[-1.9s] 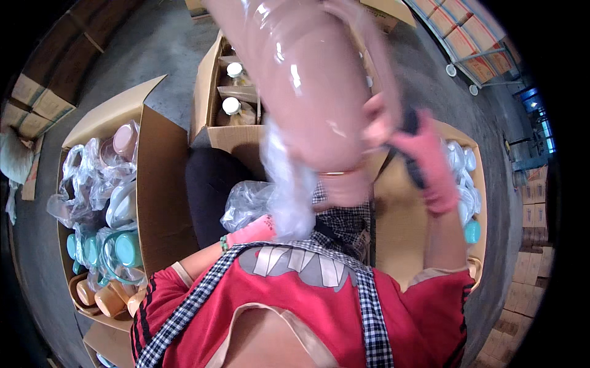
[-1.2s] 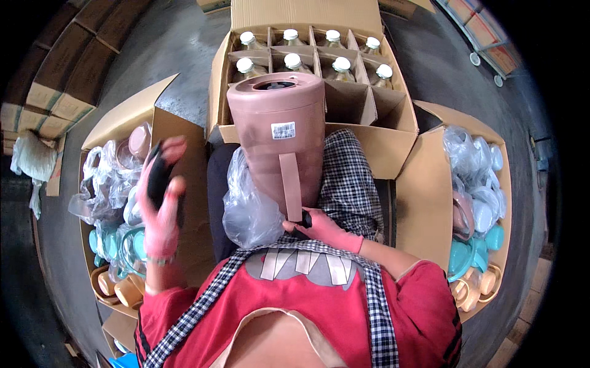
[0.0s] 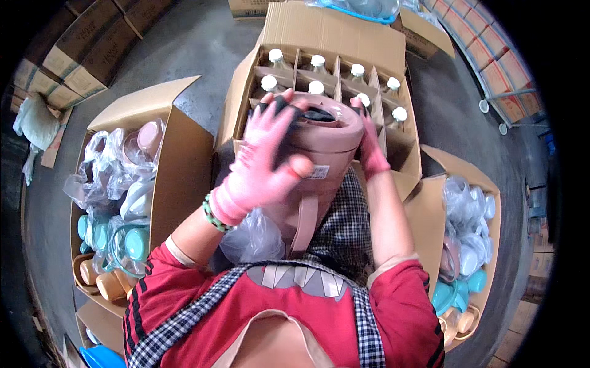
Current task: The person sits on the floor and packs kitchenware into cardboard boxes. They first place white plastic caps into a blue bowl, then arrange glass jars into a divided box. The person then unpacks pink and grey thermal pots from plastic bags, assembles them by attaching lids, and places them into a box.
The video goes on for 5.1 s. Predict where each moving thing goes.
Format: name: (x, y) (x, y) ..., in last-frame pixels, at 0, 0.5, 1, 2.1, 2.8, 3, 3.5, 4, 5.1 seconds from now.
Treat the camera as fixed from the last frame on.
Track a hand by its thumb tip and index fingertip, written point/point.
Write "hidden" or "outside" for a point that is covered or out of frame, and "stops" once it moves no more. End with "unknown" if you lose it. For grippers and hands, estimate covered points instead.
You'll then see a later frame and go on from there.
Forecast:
pink thermal pot body: (309, 189) (295, 176) (293, 176) (298, 177) stops
round pink base cap with black center: (318, 120) (295, 111) (290, 110) (236, 45) (217, 96) (213, 102) (178, 100) (183, 92) (234, 89)
silver glass vacuum liner: hidden hidden hidden hidden hidden (324, 101) (338, 34) (288, 56) (317, 135)
left hand: (296, 129)/(288, 90) (259, 100)/(265, 89) (261, 103)/(259, 91) (238, 80)/(224, 65) (208, 118)/(215, 107) (213, 128)/(213, 120) (219, 80)/(237, 71) (210, 66)/(228, 58) (226, 85)/(221, 68)
right hand: (360, 102)/(340, 105) (353, 101)/(334, 95) (353, 97)/(339, 91) (321, 34)/(295, 64) (317, 134)/(323, 125) (324, 104)/(334, 89) (448, 65)/(440, 66) (336, 90)/(322, 96) (327, 60)/(310, 80)

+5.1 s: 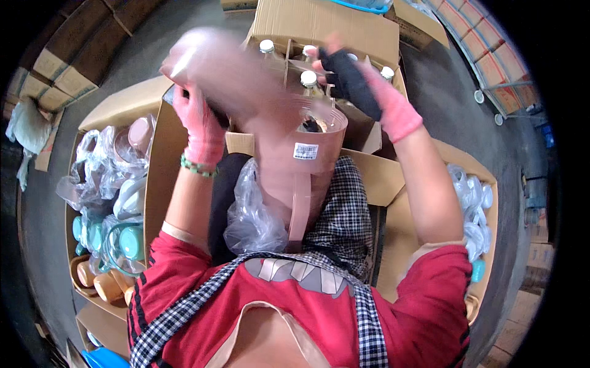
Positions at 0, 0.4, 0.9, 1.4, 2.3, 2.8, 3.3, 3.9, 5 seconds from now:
pink thermal pot body: (297, 175) (298, 170) (293, 167) (305, 179) (296, 172) (310, 183) (293, 171) (293, 173) (298, 187)
round pink base cap with black center: (226, 78) (302, 96) (294, 100) (308, 108) (298, 107) (316, 115) (292, 114) (294, 118) (308, 128)
left hand: (218, 75)/(212, 58) (275, 108)/(265, 70) (258, 106)/(266, 80) (297, 139)/(272, 98) (256, 79)/(273, 82) (311, 120)/(283, 97) (267, 90)/(277, 88) (266, 99)/(272, 94) (309, 123)/(300, 123)
right hand: (322, 45)/(305, 67) (354, 71)/(325, 75) (343, 91)/(326, 88) (339, 90)/(318, 88) (344, 87)/(331, 83) (333, 95)/(316, 94) (337, 101)/(326, 101) (340, 96)/(319, 103) (337, 96)/(322, 102)

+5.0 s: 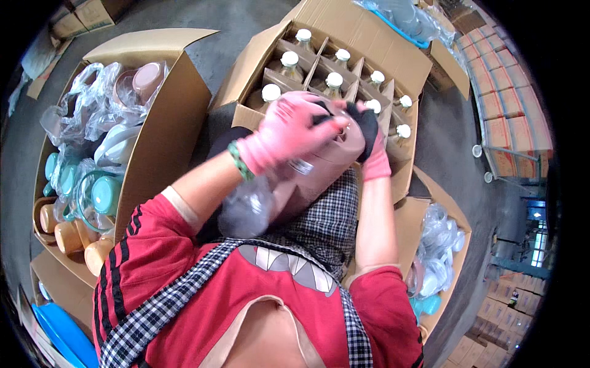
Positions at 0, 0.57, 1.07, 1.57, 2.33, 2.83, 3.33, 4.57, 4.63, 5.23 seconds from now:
pink thermal pot body: (300, 179) (298, 186) (293, 179) (298, 176) (310, 172) (311, 189) (311, 189) (311, 189) (311, 189) (322, 191)
round pink base cap with black center: (327, 126) (325, 159) (318, 154) (323, 145) (362, 132) hidden hidden hidden hidden hidden
clear plastic bag: (246, 208) (246, 208) (246, 208) (246, 208) outside (343, 68) (371, 91) (304, 169) (305, 163) (366, 144)
left hand: (338, 123)/(326, 119) (306, 100)/(322, 119) (307, 98)/(315, 119) (292, 96)/(305, 108) unknown
right hand: (361, 106)/(343, 106) (339, 164)/(341, 152) (334, 158)/(338, 150) (331, 183)/(333, 186) (313, 212)/(296, 225) (341, 163)/(345, 143) (318, 224)/(301, 189) (302, 222)/(306, 203) (299, 220)/(302, 201) (316, 191)/(310, 174)

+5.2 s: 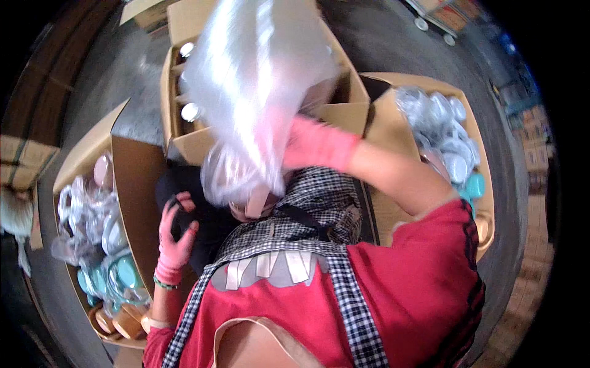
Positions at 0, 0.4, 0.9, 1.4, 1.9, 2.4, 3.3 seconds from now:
pink thermal pot body: (263, 156) (280, 138) (278, 122) (205, 75) (203, 129) (205, 188) (228, 164)
clear plastic bag: (258, 92) (384, 100) (373, 92) (299, 105) (257, 168) (239, 177) (256, 168)
left hand: (195, 226)/(189, 205) (207, 154)/(228, 141) (207, 158)/(260, 143) (207, 158)/(201, 148) (192, 224)/(190, 218) (111, 252)/(98, 209) (150, 203)/(147, 149)
right hand: (267, 159)/(252, 151) (371, 128)/(385, 104) (343, 103)/(342, 64) (301, 62)/(313, 43) (264, 107)/(264, 97) (398, 112)/(395, 96) (462, 180)/(457, 189)

